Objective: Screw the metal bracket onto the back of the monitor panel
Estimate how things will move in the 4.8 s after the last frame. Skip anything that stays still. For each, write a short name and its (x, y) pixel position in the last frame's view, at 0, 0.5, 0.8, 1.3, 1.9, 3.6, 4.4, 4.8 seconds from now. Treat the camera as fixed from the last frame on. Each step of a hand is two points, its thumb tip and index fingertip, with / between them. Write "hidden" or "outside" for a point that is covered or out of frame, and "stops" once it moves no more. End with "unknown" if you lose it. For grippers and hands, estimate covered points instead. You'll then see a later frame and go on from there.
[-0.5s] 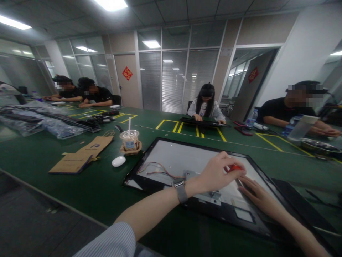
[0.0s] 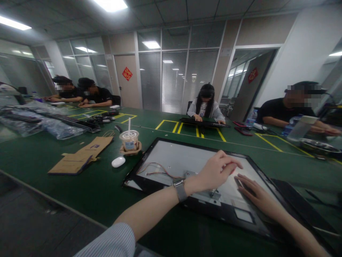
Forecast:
red and black screwdriver: (224, 170) (222, 179) (221, 177) (222, 174) (221, 176) (220, 175) (218, 173) (214, 173)
left hand: (237, 166)/(244, 169) (239, 166)/(242, 167) (232, 161)/(241, 166) (231, 160)/(241, 165) (231, 160)/(235, 166) (229, 166)/(227, 165) (224, 158)/(228, 160) (218, 161)/(219, 162)
right hand: (239, 189)/(234, 179) (238, 188)/(233, 178) (236, 185)/(231, 175) (228, 175)/(225, 166) (228, 176)/(225, 168) (264, 178)/(241, 173) (224, 170)/(223, 163) (223, 171)/(223, 163)

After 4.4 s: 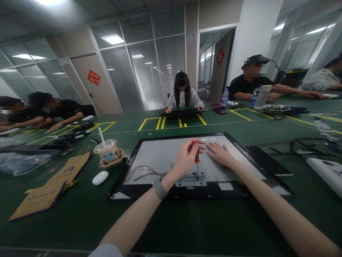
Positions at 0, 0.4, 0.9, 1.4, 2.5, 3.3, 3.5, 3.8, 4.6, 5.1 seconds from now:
red and black screwdriver: (197, 159) (193, 161) (192, 165) (192, 166) (193, 164) (192, 164) (193, 167) (190, 163) stops
left hand: (200, 144)/(204, 144) (194, 149)/(197, 148) (189, 150)/(193, 148) (192, 152)/(195, 151) (193, 152)/(198, 150) (190, 152)/(196, 148) (196, 156)/(198, 151) (188, 150)/(194, 146) stops

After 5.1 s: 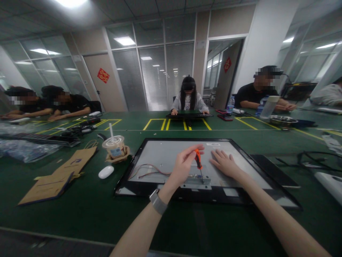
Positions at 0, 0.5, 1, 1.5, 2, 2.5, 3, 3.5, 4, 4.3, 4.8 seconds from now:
left hand: (196, 152)/(203, 146) (196, 152)/(202, 146) (196, 151)/(202, 146) (196, 152)/(201, 149) (194, 150)/(202, 147) (195, 151)/(201, 148) (195, 151)/(201, 148) (195, 151)/(196, 146) (191, 148)/(197, 147) (193, 150)/(197, 150) (196, 151)/(197, 146)

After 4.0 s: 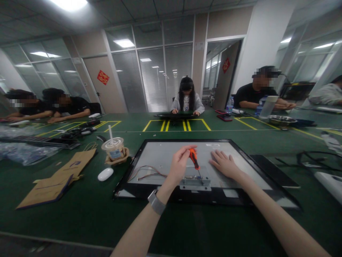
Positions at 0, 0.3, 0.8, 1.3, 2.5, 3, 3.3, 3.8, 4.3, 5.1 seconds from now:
left hand: (190, 150)/(196, 148) (192, 152)/(196, 151) (195, 153)/(196, 147) (198, 156)/(199, 151) (194, 152)/(199, 150) (191, 151)/(198, 147) (197, 155)/(201, 153) (197, 155)/(198, 154) (197, 154)/(200, 152) (201, 157)/(200, 156)

